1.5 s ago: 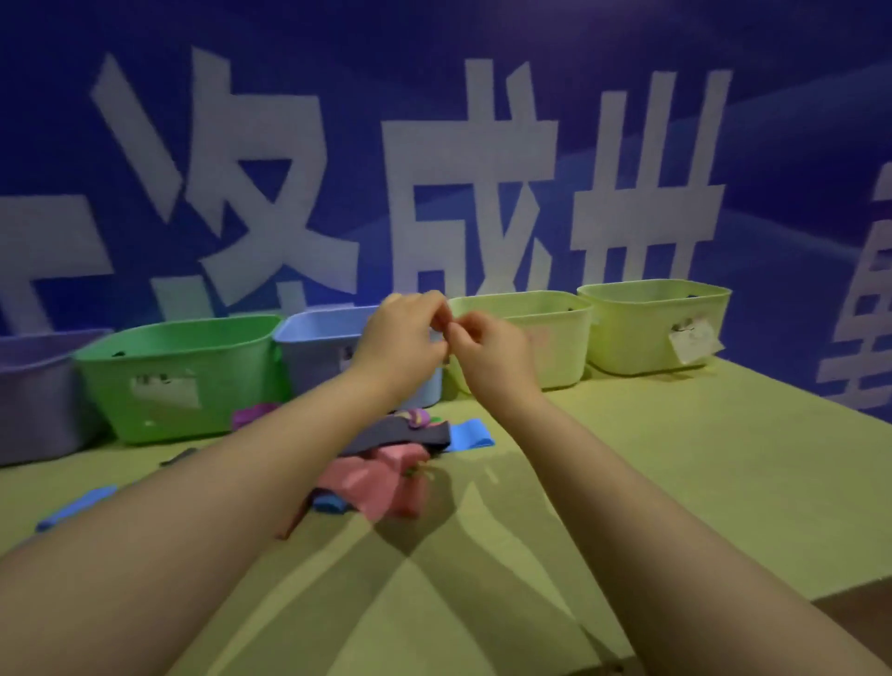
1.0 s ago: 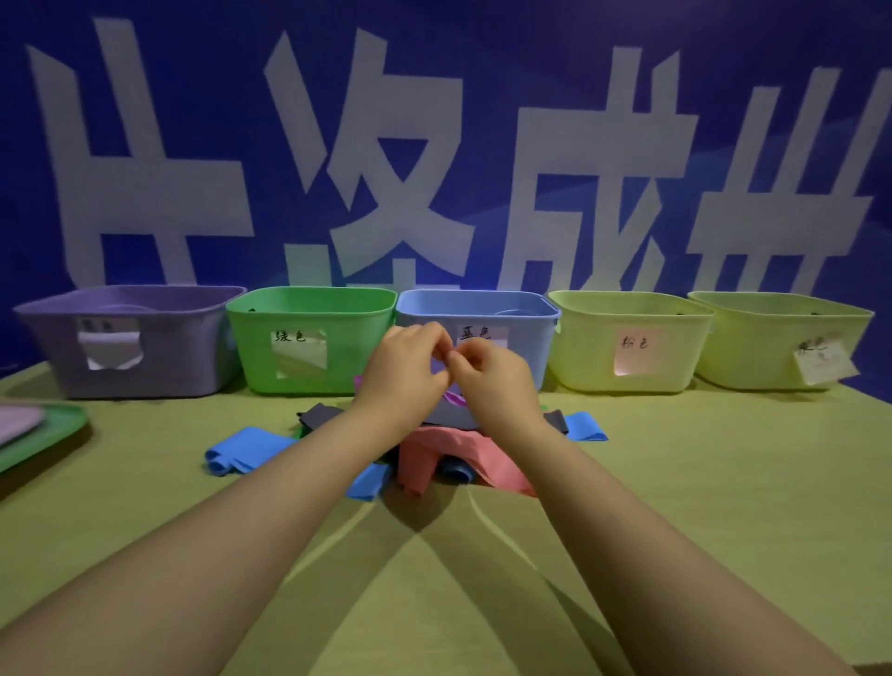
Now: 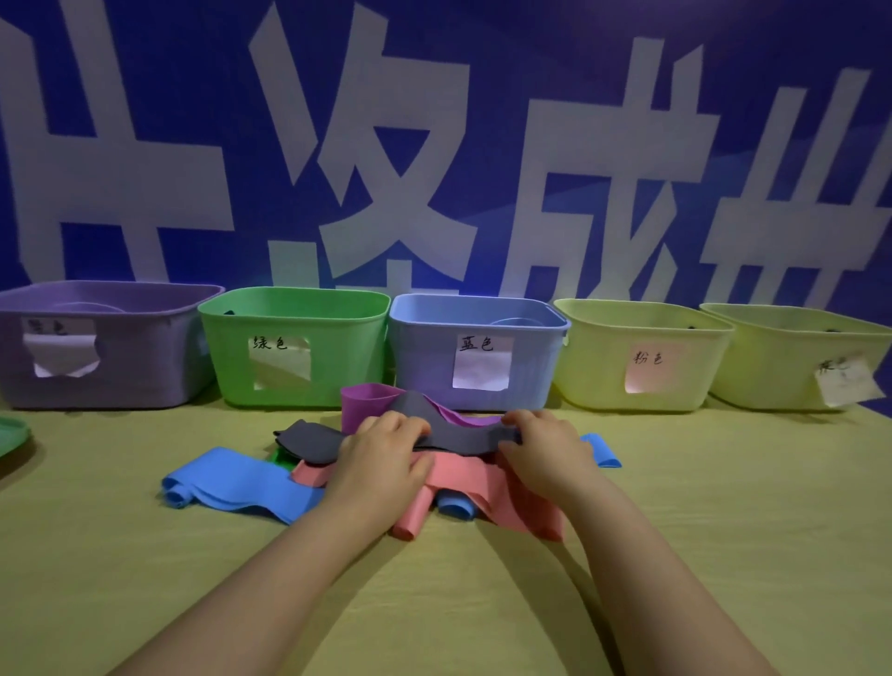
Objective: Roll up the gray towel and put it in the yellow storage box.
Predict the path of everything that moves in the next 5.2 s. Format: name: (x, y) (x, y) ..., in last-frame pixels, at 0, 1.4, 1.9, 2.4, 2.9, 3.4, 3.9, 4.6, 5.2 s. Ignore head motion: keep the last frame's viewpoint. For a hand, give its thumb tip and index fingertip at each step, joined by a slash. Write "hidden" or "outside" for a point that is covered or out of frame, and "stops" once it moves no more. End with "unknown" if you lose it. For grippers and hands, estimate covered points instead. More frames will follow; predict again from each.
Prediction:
gray towel (elastic band): (449, 433) (455, 438) (452, 408) (433, 419) (443, 429) stops
left hand: (433, 440)/(430, 418) (463, 450)/(460, 423) (454, 428)/(443, 365) (432, 403)/(437, 395) (443, 405)/(432, 405) (442, 421)/(445, 408) (450, 427)/(451, 423) (442, 413)/(440, 423) (453, 426)/(453, 413)
right hand: (504, 437)/(503, 416) (524, 424)/(538, 434) (490, 381)/(487, 378) (439, 415)/(446, 398) (447, 403)/(440, 402) (443, 420)/(439, 409) (446, 435)/(461, 436) (436, 428)/(454, 421) (453, 421)/(454, 434)

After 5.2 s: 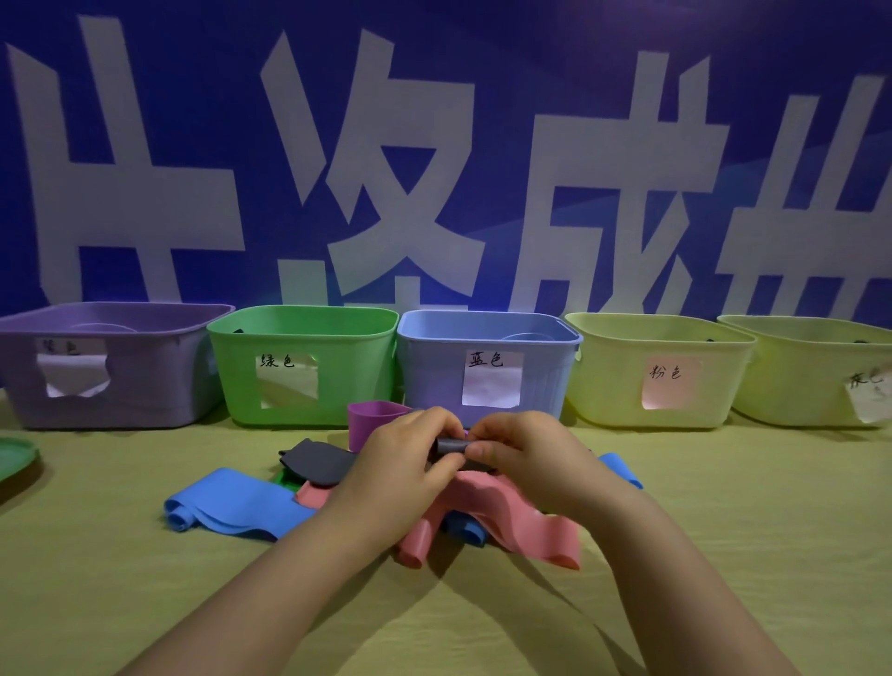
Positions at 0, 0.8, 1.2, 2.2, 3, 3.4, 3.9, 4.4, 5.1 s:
gray towel (elastic band): (452, 449) (454, 442) (449, 433) (446, 435) (439, 471) (456, 486) (451, 471) (450, 465) (453, 453)
left hand: (462, 445)/(462, 432) (468, 440)/(462, 428) (447, 410)/(439, 419) (452, 416)/(447, 401) (429, 388)/(434, 408) (451, 409)/(453, 409) (456, 413)/(455, 393) (461, 411)/(448, 407) (455, 401)/(439, 396)
right hand: (462, 439)/(462, 454) (461, 431)/(458, 441) (445, 434)/(452, 421) (454, 407)/(449, 410) (442, 411)/(451, 383) (464, 386)/(461, 393) (453, 399)/(453, 401) (464, 387)/(452, 389) (455, 396)/(454, 375)

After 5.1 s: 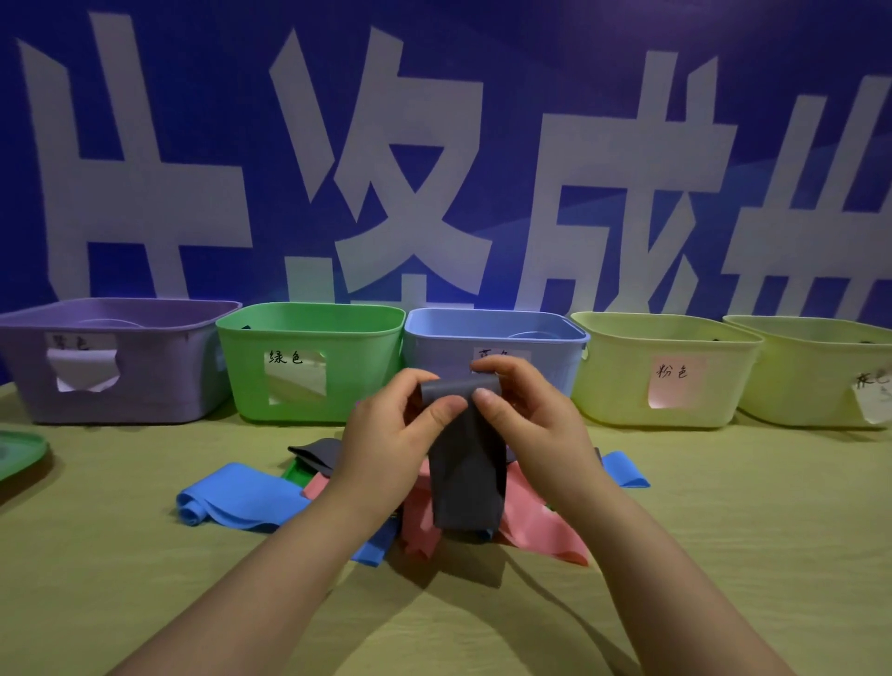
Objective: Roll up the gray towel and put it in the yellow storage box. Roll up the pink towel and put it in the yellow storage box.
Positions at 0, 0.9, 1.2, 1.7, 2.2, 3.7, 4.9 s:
gray towel (elastic band): (466, 449) (465, 423) (453, 414) (464, 403) (482, 390) (831, 328) hidden
left hand: (468, 396)/(450, 392) (474, 408)/(453, 390) (456, 380)/(441, 396) (470, 420)/(452, 388) (493, 382)/(472, 391) (828, 324)/(809, 306) (474, 399)/(468, 396)
right hand: (468, 392)/(467, 371) (469, 385)/(471, 404) (448, 403)/(455, 370) (478, 400)/(473, 410) (493, 388)/(486, 365) (844, 323)/(833, 307) (470, 409)/(456, 413)

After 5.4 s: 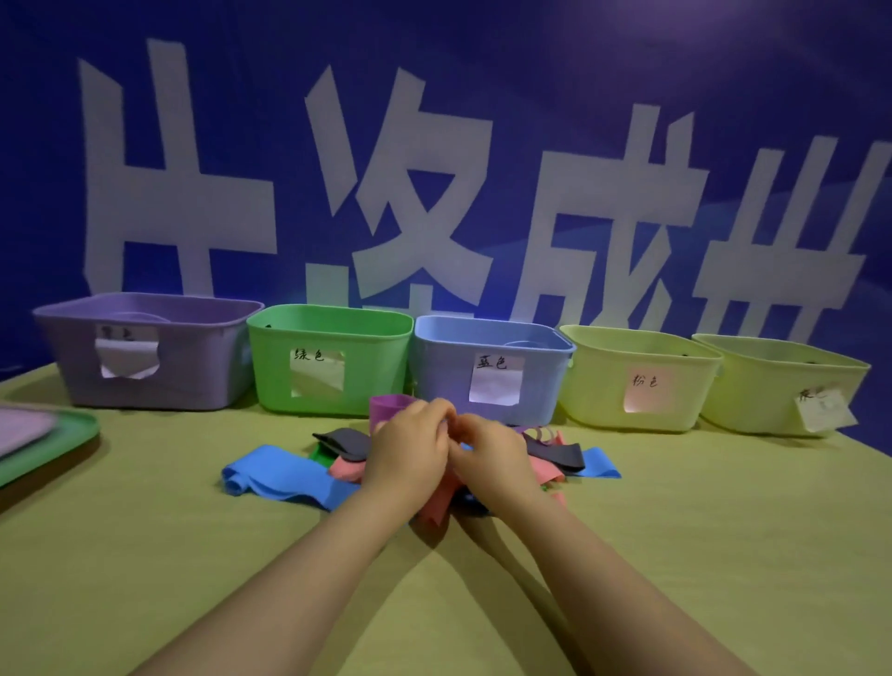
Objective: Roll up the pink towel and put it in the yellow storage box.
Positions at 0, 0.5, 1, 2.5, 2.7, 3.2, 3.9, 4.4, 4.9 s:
pink towel (elastic band): (446, 488) (446, 488) (548, 478) (539, 380) (590, 337) (578, 439) (561, 456) (557, 469) (556, 468)
left hand: (444, 416)/(452, 414) (464, 446)/(476, 412) (546, 483)/(533, 451) (488, 341)/(489, 324) (493, 308)/(488, 286) (545, 377)/(560, 358) (525, 398)/(532, 407) (528, 427)/(537, 426) (534, 427)/(543, 426)
right hand: (444, 435)/(440, 429) (482, 451)/(467, 430) (551, 471)/(524, 458) (559, 275)/(565, 257) (558, 217)/(550, 204) (536, 378)/(546, 356) (537, 404)/(537, 400) (532, 425)/(536, 424) (531, 430)/(544, 428)

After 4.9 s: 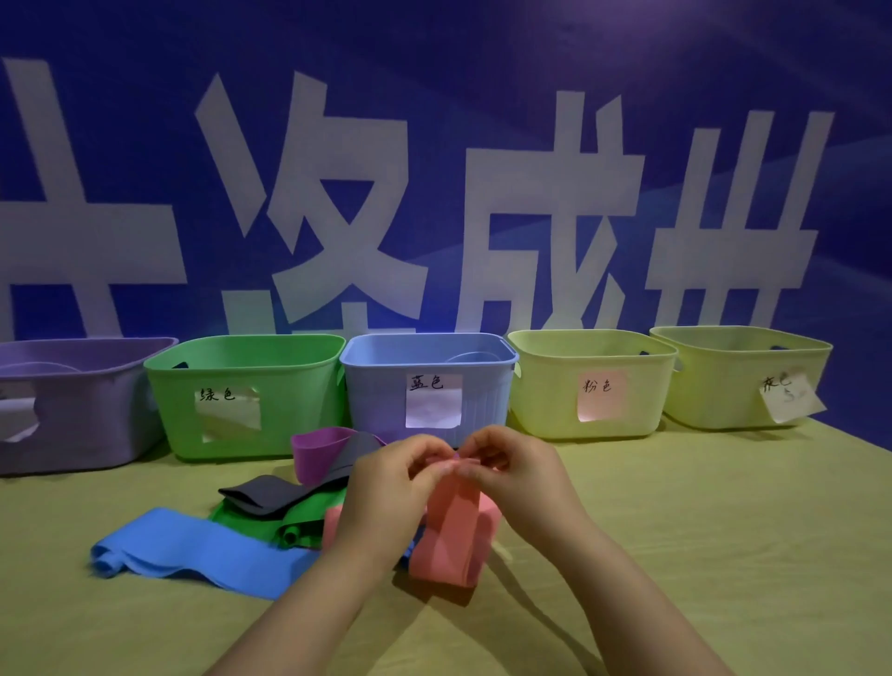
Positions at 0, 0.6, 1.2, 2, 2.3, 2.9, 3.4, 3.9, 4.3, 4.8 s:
pink towel (elastic band): (452, 521) (449, 515) (445, 510) (450, 506) (456, 503) (456, 493) (453, 487) (455, 486) (461, 485) (462, 481)
left hand: (454, 459)/(460, 458) (439, 448)/(445, 459) (440, 462)/(441, 461) (443, 460)/(451, 458) (448, 446)/(451, 463) (441, 442)/(440, 459) (441, 449)/(448, 450) (447, 453)/(454, 452) (455, 466)/(460, 453) (453, 459)/(455, 451)
right hand: (450, 464)/(459, 462) (459, 449)/(447, 454) (455, 446)/(445, 442) (457, 444)/(450, 455) (449, 453)/(446, 455) (449, 455)/(453, 456) (449, 456)/(455, 439) (451, 450)/(458, 436) (461, 437)/(464, 454) (461, 448)/(458, 452)

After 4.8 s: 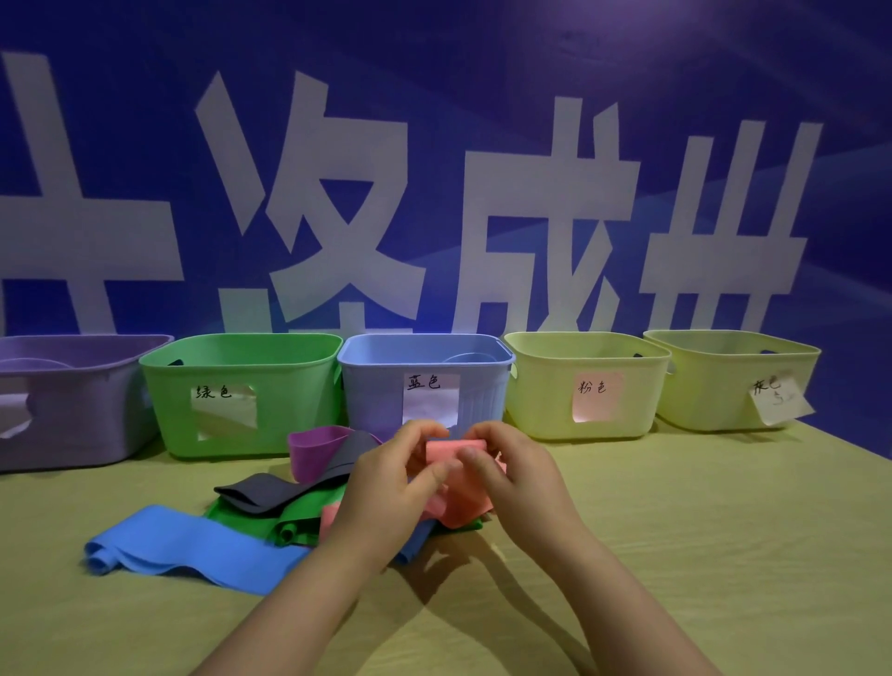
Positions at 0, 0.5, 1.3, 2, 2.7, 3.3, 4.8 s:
pink towel (elastic band): (460, 478) (455, 478) (443, 486) (447, 503) (448, 479) (445, 460) (559, 387)
left hand: (452, 457)/(454, 449) (450, 445)/(444, 455) (448, 448)/(451, 447) (459, 442)/(448, 454) (457, 451)/(455, 451) (447, 447)/(441, 448) (565, 391)/(567, 385)
right hand: (460, 446)/(456, 450) (452, 442)/(453, 446) (456, 440)/(454, 438) (450, 445)/(452, 448) (461, 436)/(457, 461) (463, 437)/(460, 469) (560, 380)/(557, 378)

